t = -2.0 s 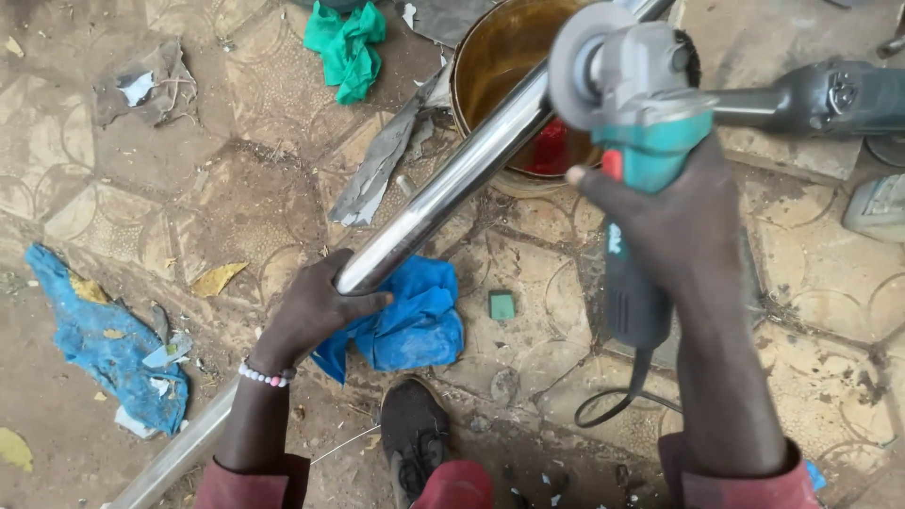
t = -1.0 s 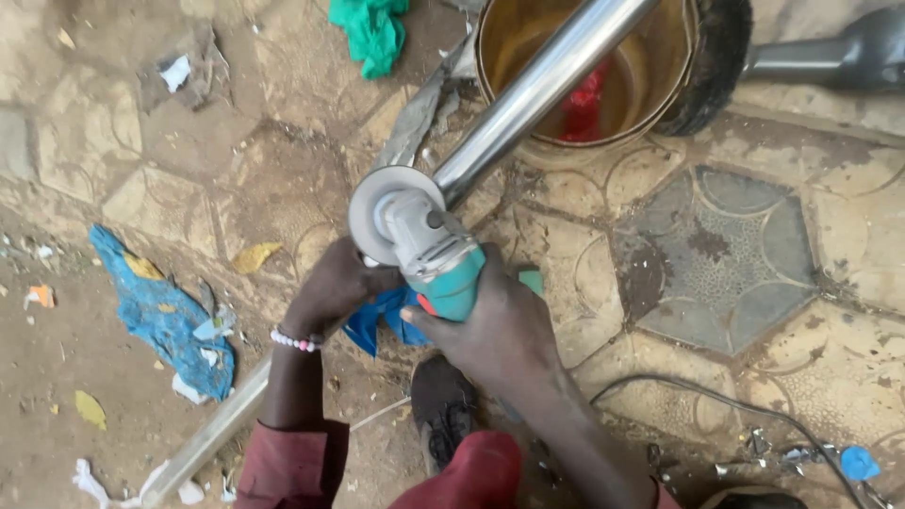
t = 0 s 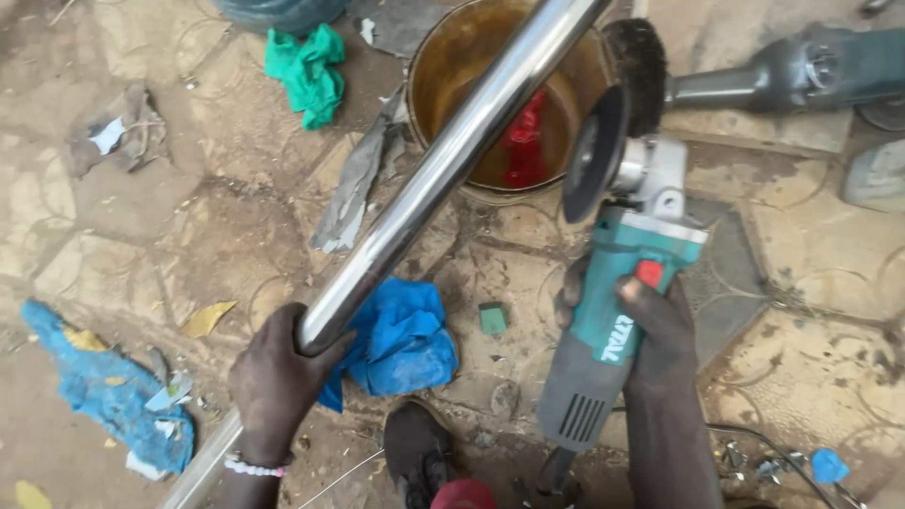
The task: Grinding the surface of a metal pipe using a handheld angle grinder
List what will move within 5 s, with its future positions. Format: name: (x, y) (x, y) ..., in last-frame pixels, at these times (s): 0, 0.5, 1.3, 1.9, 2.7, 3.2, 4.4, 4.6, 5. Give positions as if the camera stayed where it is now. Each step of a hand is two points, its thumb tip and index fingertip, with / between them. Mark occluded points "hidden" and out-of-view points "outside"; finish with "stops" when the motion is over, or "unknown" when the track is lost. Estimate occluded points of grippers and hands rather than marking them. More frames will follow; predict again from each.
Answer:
shiny metal pipe: (337, 304) (354, 287) (359, 288) (359, 286) (354, 293) (354, 291) (357, 286) (357, 285) (341, 300)
teal angle grinder: (629, 283) (633, 269) (520, 308) (509, 309) (473, 334) (483, 324) (501, 264) (629, 122) (414, 323)
left hand: (352, 338)/(304, 316) (361, 324)/(344, 304) (365, 320)/(340, 300) (363, 320)/(339, 300) (364, 320)/(338, 299) (365, 319)/(337, 301) (366, 315)/(340, 298) (366, 315)/(338, 304) (369, 315)/(341, 288)
right hand: (621, 287)/(591, 252) (646, 288)/(608, 223) (484, 336)/(491, 307) (468, 340)/(491, 300) (438, 372)/(458, 312) (444, 360)/(451, 308) (442, 297)/(489, 257) (560, 139)/(659, 88) (390, 362)/(441, 303)

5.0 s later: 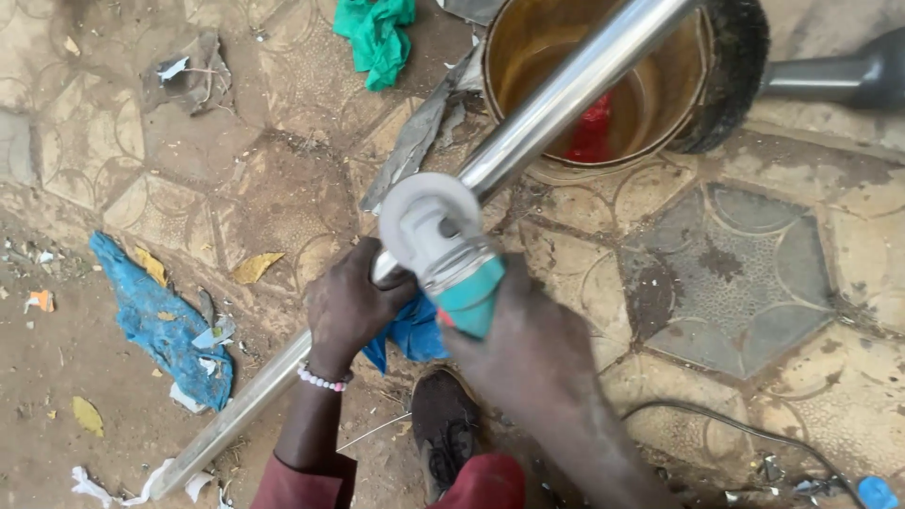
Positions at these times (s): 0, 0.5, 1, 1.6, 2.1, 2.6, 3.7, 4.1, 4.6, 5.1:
shiny metal pipe: (389, 263) (399, 254) (406, 250) (408, 249) (400, 250) (399, 249) (394, 245) (395, 250) (399, 247) (389, 246)
teal angle grinder: (467, 290) (494, 282) (839, 48) (747, 132) (659, 187) (630, 201) (503, 257) (506, 266) (714, 113) (758, 264)
right hand: (440, 324)/(494, 274) (460, 318)/(515, 279) (745, 46)/outside (681, 138)/(736, 100) (598, 193)/(643, 164) (569, 212)/(630, 174) (457, 281)/(512, 250) (461, 290)/(522, 250) (634, 132)/(705, 92) (735, 251)/(757, 200)

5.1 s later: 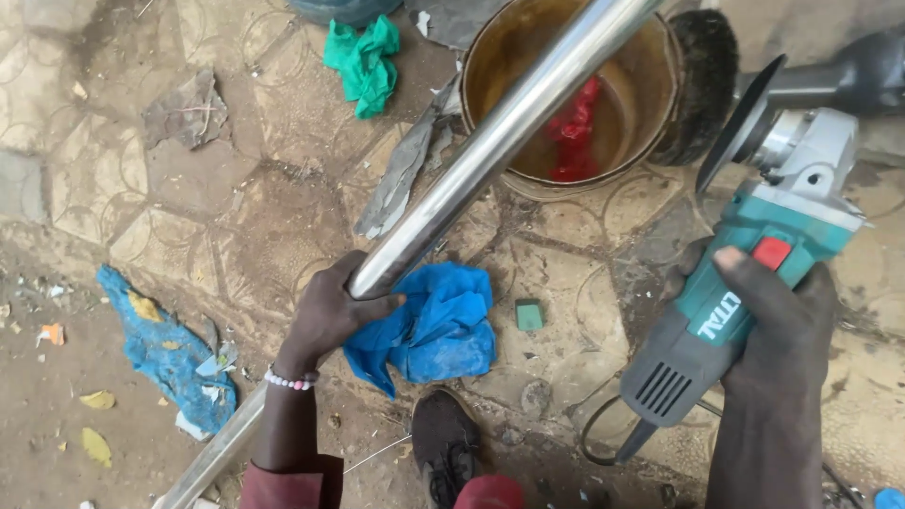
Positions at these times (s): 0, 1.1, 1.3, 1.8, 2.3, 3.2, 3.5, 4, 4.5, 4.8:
shiny metal pipe: (385, 264) (380, 269) (381, 268) (383, 269) (386, 266) (401, 271) (411, 265) stops
teal angle grinder: (747, 269) (697, 275) (692, 277) (687, 279) (697, 277) (521, 325) (529, 318) (546, 313) (548, 310) (551, 308)
left hand: (403, 301)/(380, 277) (401, 303)/(384, 270) (402, 303)/(383, 274) (404, 298)/(362, 257) (378, 296)/(363, 281) (415, 297)/(394, 274) stops
right hand: (721, 257)/(742, 204) (667, 272)/(676, 226) (660, 274)/(669, 224) (653, 279)/(663, 219) (661, 287)/(669, 223) (470, 356)/(517, 306) (476, 343)/(521, 306) (495, 340)/(539, 303) (501, 339)/(538, 304) (507, 336)/(544, 314)

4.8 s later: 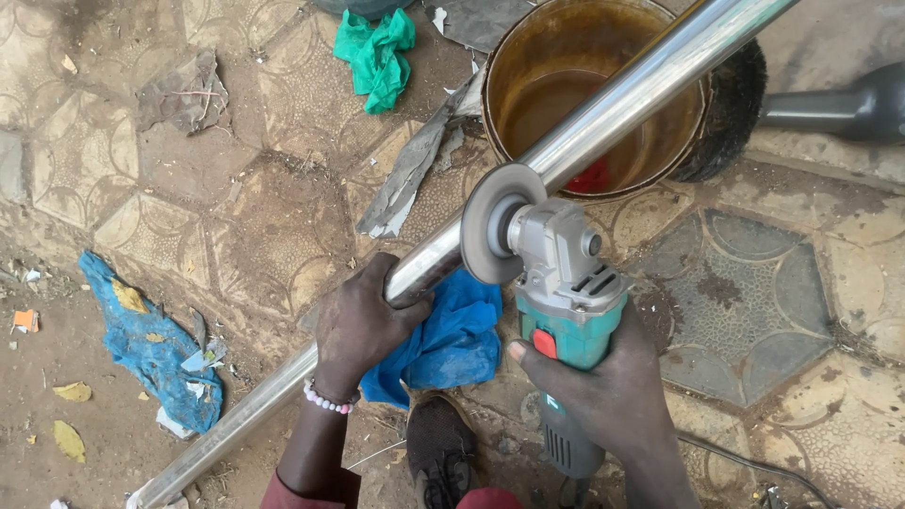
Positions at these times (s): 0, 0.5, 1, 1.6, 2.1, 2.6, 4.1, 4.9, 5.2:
teal angle grinder: (566, 322) (536, 333) (660, 250) (563, 278) (634, 292) (627, 295) outside (904, 79) (678, 221)
right hand: (519, 349)/(557, 328) (481, 360)/(537, 321) (581, 276)/(651, 219) (511, 317)/(568, 265) (575, 315)/(609, 266) (573, 315)/(600, 255) (773, 107)/(893, 9) (784, 88)/(877, 27) (607, 237)/(672, 189)

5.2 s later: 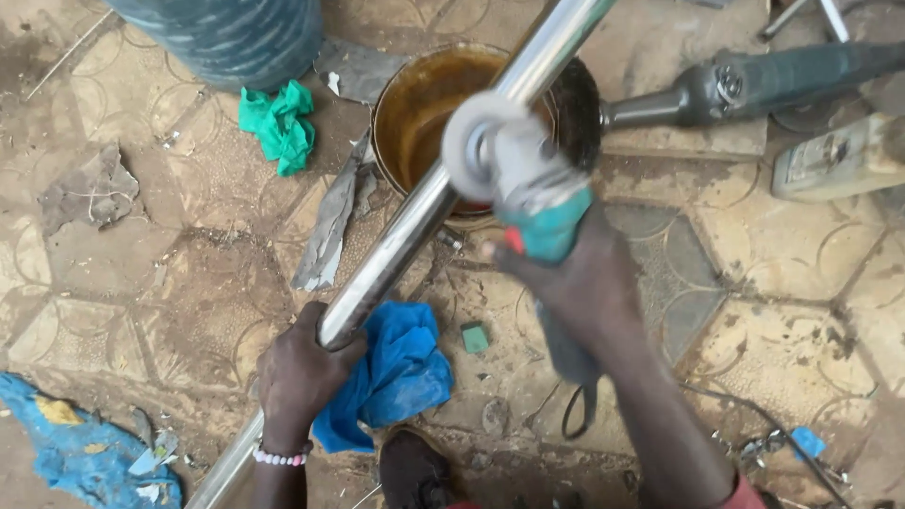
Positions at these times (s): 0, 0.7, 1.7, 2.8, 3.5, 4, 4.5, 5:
shiny metal pipe: (353, 307) (346, 307) (346, 306) (338, 303) stops
teal angle grinder: (544, 226) (528, 232) (616, 138) (628, 102) (556, 189) (592, 169) (542, 182) (490, 235)
left hand: (363, 338)/(331, 326) (357, 340)/(332, 320) (361, 342)/(340, 316) (352, 346)/(342, 317) (344, 347)/(341, 308) (342, 348)/(340, 298) (336, 346)/(342, 313) (339, 343)/(342, 316)
right hand: (490, 251)/(537, 201) (471, 253)/(523, 209) (553, 148)/(613, 105) (583, 89)/(618, 68) (505, 201)/(547, 165) (528, 180)/(591, 137) (504, 199)/(578, 146) (474, 268)/(518, 204)

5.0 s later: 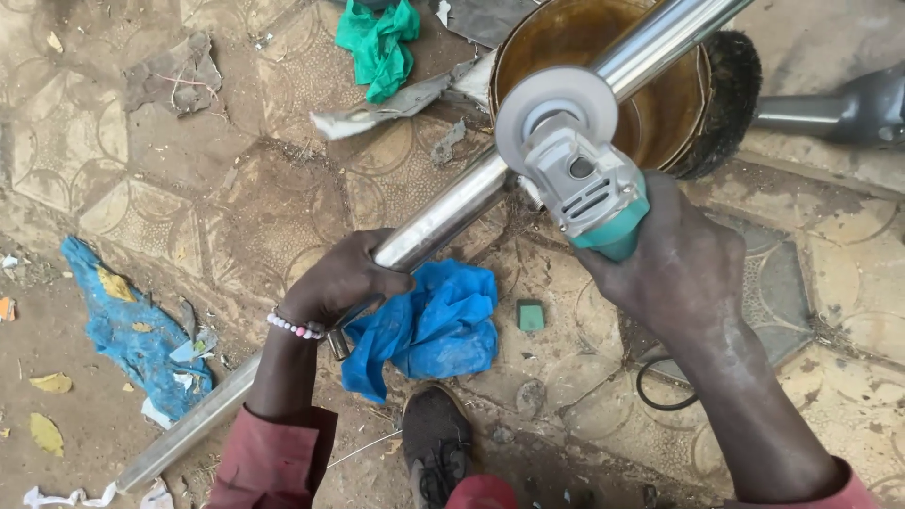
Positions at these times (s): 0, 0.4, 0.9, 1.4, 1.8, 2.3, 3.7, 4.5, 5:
teal angle grinder: (601, 212) (680, 169) (635, 178) outside (590, 185) (522, 215) (507, 230) (620, 176) (620, 177)
left hand: (410, 287)/(414, 261) (409, 288)/(407, 268) (410, 288)/(419, 253) (411, 291)/(416, 254) (411, 288)/(414, 258) (413, 287)/(404, 266) (417, 286)/(408, 261) (407, 282)/(395, 274) (399, 278)/(385, 277)
right hand: (572, 243)/(644, 184) (632, 184)/(728, 141) (593, 214)/(687, 166) (772, 86)/outside (562, 231)/(638, 178) (512, 269)/(562, 203) (498, 283)/(550, 215) (582, 213)/(662, 159) (590, 208)/(669, 160)

